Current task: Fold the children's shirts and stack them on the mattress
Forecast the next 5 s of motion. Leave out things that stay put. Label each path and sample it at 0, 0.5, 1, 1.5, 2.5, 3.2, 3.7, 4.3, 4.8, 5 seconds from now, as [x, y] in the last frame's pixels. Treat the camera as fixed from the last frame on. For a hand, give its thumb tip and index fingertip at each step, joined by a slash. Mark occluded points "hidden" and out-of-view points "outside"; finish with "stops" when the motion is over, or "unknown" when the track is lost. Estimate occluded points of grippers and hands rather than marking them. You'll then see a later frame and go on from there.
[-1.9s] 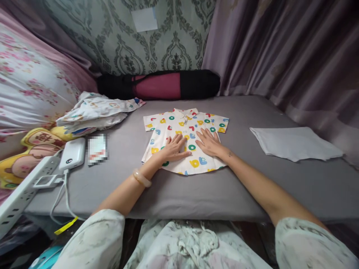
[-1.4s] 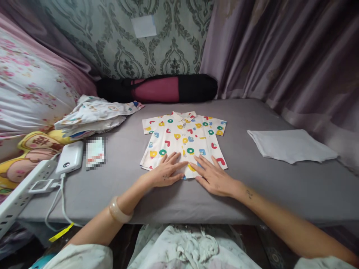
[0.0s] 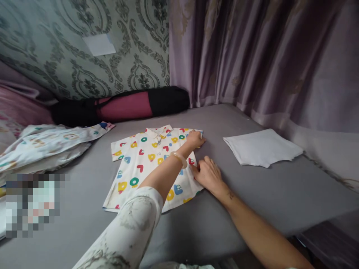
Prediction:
left hand: [205, 140]/[200, 138] [201, 135]/[200, 134] [182, 125]/[182, 126] [161, 131]/[160, 131] [165, 155]/[167, 147] [186, 187]/[183, 171] [187, 190]/[184, 172] [186, 188]/[180, 168] [184, 186]/[180, 169] [184, 185]/[180, 167]
right hand: [193, 165]/[199, 168] [197, 167]/[198, 169] [189, 170]/[192, 160] [187, 179]/[180, 166] [172, 172]/[172, 158] [159, 144]/[160, 137] [158, 141]/[159, 135] [161, 135]/[166, 128] [147, 139]/[147, 132] [147, 138]/[147, 132]

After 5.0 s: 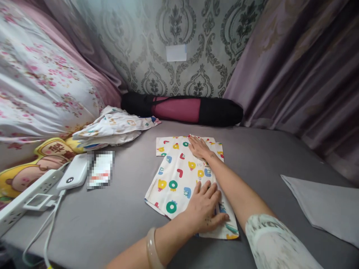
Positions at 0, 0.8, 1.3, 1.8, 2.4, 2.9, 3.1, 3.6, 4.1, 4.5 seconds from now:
white children's shirt with colorful letters: [191, 182] [189, 177] [190, 177] [189, 179] [188, 178] [190, 180] [188, 180] [191, 180] [197, 181] [200, 182]
left hand: [232, 220]/[224, 193] [225, 216]/[219, 192] [198, 186]/[200, 178] [170, 166]/[169, 161] [163, 169]/[159, 171] [161, 172]/[159, 174] [161, 172]/[158, 175] [162, 171]/[159, 175] [174, 172]/[171, 174] [184, 174]/[182, 177]
right hand: [189, 145]/[189, 138] [206, 148]/[205, 141] [211, 168]/[214, 159] [207, 196]/[209, 179] [198, 164]/[199, 156] [188, 156]/[189, 154] [169, 149]/[168, 151] [158, 149]/[159, 145] [187, 143]/[185, 137] [198, 154]/[200, 143]

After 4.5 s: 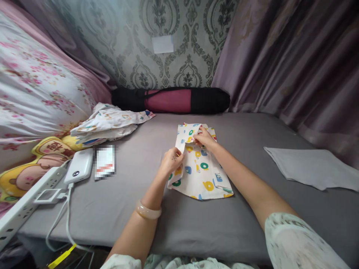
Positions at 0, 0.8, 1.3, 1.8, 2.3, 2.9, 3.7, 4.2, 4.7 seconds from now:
left hand: [185, 154]/[183, 158] [184, 172]/[186, 155] [187, 179]/[186, 156] [190, 156]/[191, 151] [187, 151]/[189, 149] [175, 144]/[178, 144] [167, 142]/[169, 142] [163, 142]/[165, 141] [172, 143]/[173, 143]
right hand: [194, 137]/[195, 129] [180, 133]/[181, 128] [179, 132]/[179, 127] [182, 131]/[181, 126] [183, 133]/[182, 128] [178, 131]/[180, 126] [171, 151]/[174, 142] [168, 165]/[171, 154] [180, 166]/[179, 154]

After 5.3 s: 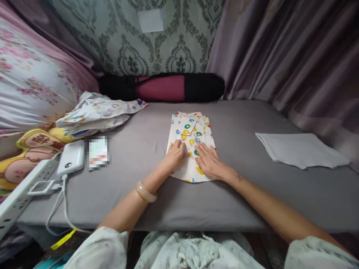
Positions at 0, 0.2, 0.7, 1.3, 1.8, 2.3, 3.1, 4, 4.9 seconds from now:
left hand: [188, 154]/[186, 147] [187, 163]/[182, 151] [193, 159]/[187, 149] [196, 163]/[190, 150] [194, 163]/[186, 151] [194, 163]/[187, 150] [195, 170]/[187, 152] [166, 173]/[176, 170] [169, 155]/[170, 157]
right hand: [196, 160]/[194, 147] [194, 172]/[190, 157] [194, 133]/[192, 130] [189, 121]/[194, 116] [187, 118]/[192, 113] [178, 120]/[179, 114] [201, 156]/[198, 142] [225, 176]/[212, 170] [219, 159]/[214, 161]

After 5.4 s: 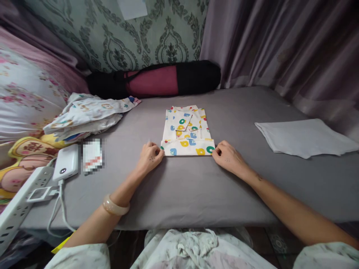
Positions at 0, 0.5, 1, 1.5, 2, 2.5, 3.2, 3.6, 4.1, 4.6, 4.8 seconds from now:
left hand: [163, 150]/[161, 156] [168, 150]/[169, 146] [186, 153]/[183, 141] [184, 148]/[182, 139] [183, 148]/[181, 137] unknown
right hand: [215, 151]/[217, 156] [206, 148]/[206, 146] [187, 159]/[182, 147] [190, 149]/[184, 140] [191, 147]/[186, 138] [197, 142]/[196, 133] [193, 143]/[189, 133] [194, 143]/[192, 134] [193, 153]/[187, 146] [207, 150]/[195, 141] [214, 148]/[199, 140]

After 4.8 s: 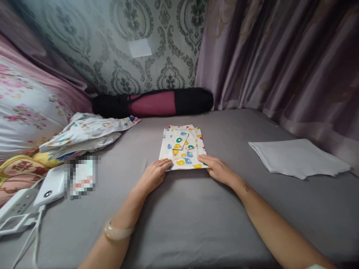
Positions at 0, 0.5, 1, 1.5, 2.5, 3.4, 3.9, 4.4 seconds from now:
white children's shirt with colorful letters: [183, 149] [184, 155] [185, 162] [185, 154] stops
left hand: [164, 170]/[175, 165] [161, 176]/[169, 173] [161, 165]/[159, 165] [164, 144]/[167, 145] [165, 144]/[162, 148] [183, 153]/[181, 144] [183, 150]/[178, 144] [177, 149]/[170, 143]
right hand: [211, 168]/[195, 159] [215, 172]/[200, 168] [211, 161]/[204, 160] [205, 142]/[204, 144] [204, 144]/[206, 146] [185, 154]/[182, 144] [186, 151]/[187, 143] [193, 149]/[199, 141]

